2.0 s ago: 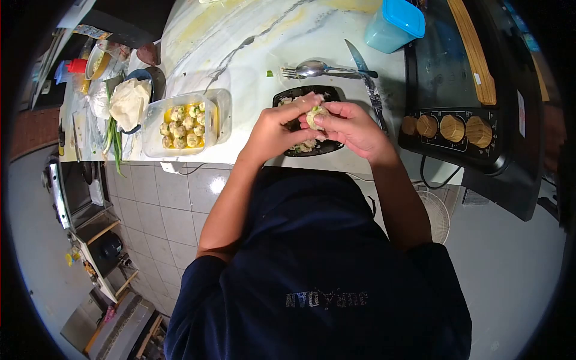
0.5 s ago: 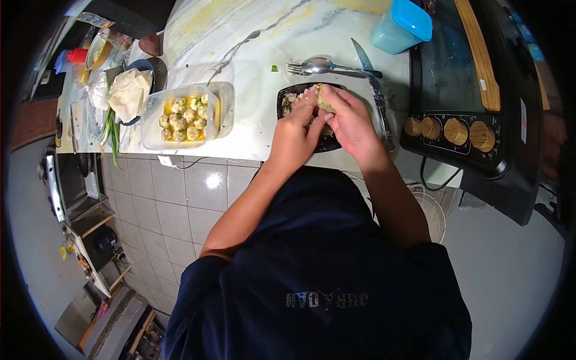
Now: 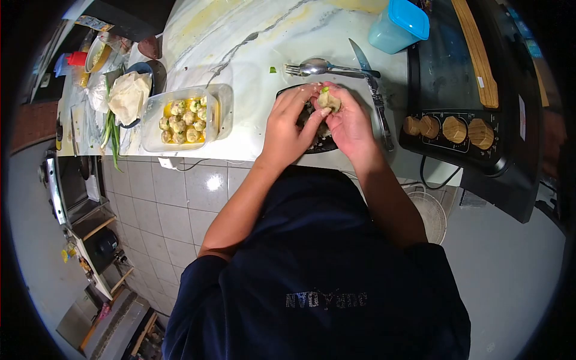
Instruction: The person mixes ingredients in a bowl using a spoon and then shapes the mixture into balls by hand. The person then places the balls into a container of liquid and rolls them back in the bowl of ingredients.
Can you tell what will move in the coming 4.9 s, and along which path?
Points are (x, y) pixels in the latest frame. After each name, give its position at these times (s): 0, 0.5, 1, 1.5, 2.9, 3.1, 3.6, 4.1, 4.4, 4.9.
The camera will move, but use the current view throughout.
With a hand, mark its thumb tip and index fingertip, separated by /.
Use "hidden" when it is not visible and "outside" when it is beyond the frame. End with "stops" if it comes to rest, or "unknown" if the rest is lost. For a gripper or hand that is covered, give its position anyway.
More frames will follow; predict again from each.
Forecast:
ball of meat and scallion mixture: (328, 101) (329, 106) (318, 98) (324, 96) hidden (332, 125) (320, 122) (325, 120) (318, 117) (310, 113)
left hand: (319, 110)/(314, 86) (325, 116)/(326, 95) (314, 106)/(310, 92) (316, 108)/(315, 94) (323, 113)/(310, 60) (333, 135)/(328, 78) (313, 112)/(304, 62) (306, 117)/(320, 57) (311, 111)/(299, 59) (330, 100)/(326, 62)
right hand: (336, 85)/(323, 85) (334, 88)/(323, 84) (329, 91)/(316, 78) (336, 89)/(324, 77) (352, 97)/(296, 91) (377, 92)/(322, 76) (362, 93)/(301, 87) (347, 90)/(296, 94) (350, 91)/(296, 92) (337, 84)/(312, 80)

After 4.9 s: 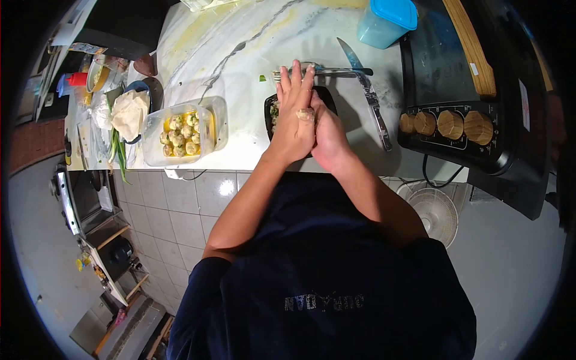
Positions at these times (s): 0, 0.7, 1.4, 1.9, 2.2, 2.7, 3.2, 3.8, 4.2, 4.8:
ball of meat and scallion mixture: (295, 120) (289, 115) (296, 108) (294, 112) (293, 115) (295, 114) (296, 116) (299, 113) (299, 110) (294, 115)
left hand: (308, 107)/(306, 67) (273, 111)/(272, 93) (265, 114)/(263, 93) (293, 123)/(284, 108) (294, 124)/(289, 109) (291, 125)/(286, 108) (293, 124)/(288, 112) (299, 130)/(288, 107) (300, 120)/(296, 96) (298, 129)/(298, 101)
right hand: (319, 88)/(296, 87) (302, 124)/(297, 103) (298, 112)/(296, 104) (305, 98)/(294, 101) (302, 107)/(293, 104) (300, 107)/(291, 105) (295, 113)/(289, 107) (296, 115)/(293, 104) (297, 110)/(290, 108) (294, 119)/(287, 117)

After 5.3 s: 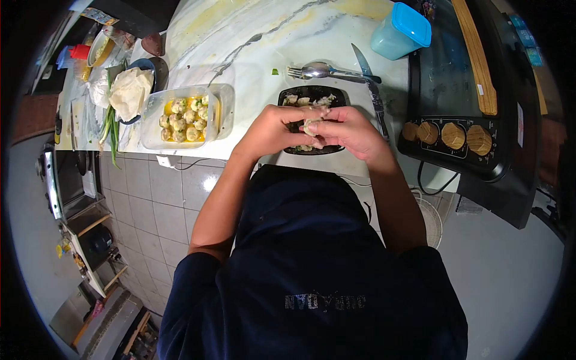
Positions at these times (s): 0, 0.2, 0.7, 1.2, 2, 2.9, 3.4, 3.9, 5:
ball of meat and scallion mixture: (312, 126) (313, 114) (313, 114) (316, 118) (319, 108) (321, 105) (320, 105) (323, 109) (319, 111)
left hand: (315, 138)/(322, 109) (314, 125)/(317, 100) (315, 131)/(322, 105) (314, 135)/(324, 105) (322, 118)/(319, 94) (323, 116)/(321, 92) (323, 117)/(320, 93) (326, 119)/(321, 91) (324, 126)/(322, 96)
right hand: (314, 123)/(306, 124) (311, 115)/(303, 112) (313, 111)/(306, 109) (315, 125)/(308, 123) (320, 108)/(312, 106) (321, 106)/(311, 105) (321, 106)/(311, 104) (323, 106)/(315, 107) (318, 111)/(310, 110)

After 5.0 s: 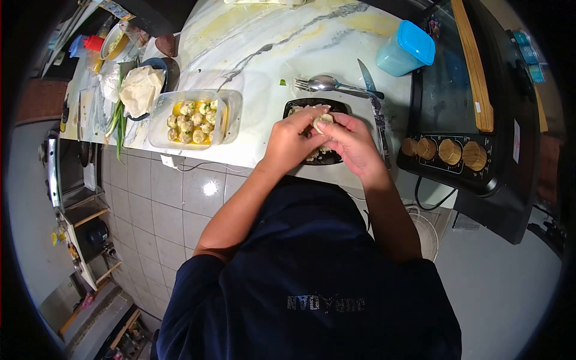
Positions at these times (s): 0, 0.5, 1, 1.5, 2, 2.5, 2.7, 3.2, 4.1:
ball of meat and scallion mixture: (323, 123) (311, 125) (305, 129) (170, 123) (174, 111) stops
left hand: (326, 137)/(326, 108) (315, 136)/(311, 107) (308, 141)/(307, 114) (181, 127)/(169, 117) (178, 107)/(168, 110) (175, 102)/(164, 111) (183, 100)/(175, 105) (295, 115)/(304, 121) (286, 136)/(279, 113)
right hand: (322, 123)/(314, 122) (312, 125)/(304, 125) (305, 124)/(298, 125) (294, 116)/(289, 114) (300, 117)/(296, 115) (322, 119)/(318, 115) (340, 114)/(341, 106) (318, 125)/(320, 114) (294, 132)/(288, 110)

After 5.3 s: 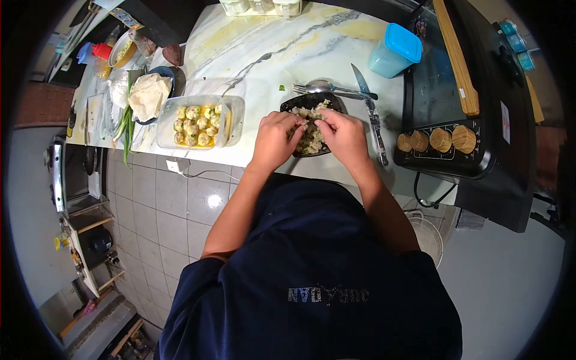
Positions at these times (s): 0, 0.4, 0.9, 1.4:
black square bowl of mixture: (313, 123) (314, 124) (315, 124) (303, 133)
left hand: (301, 128)/(300, 124) (303, 131)/(302, 122) (295, 135)/(299, 120) (273, 144)/(282, 127)
right hand: (325, 124)/(322, 109) (323, 128)/(317, 112) (343, 101)/(344, 98) (338, 98)/(339, 88)

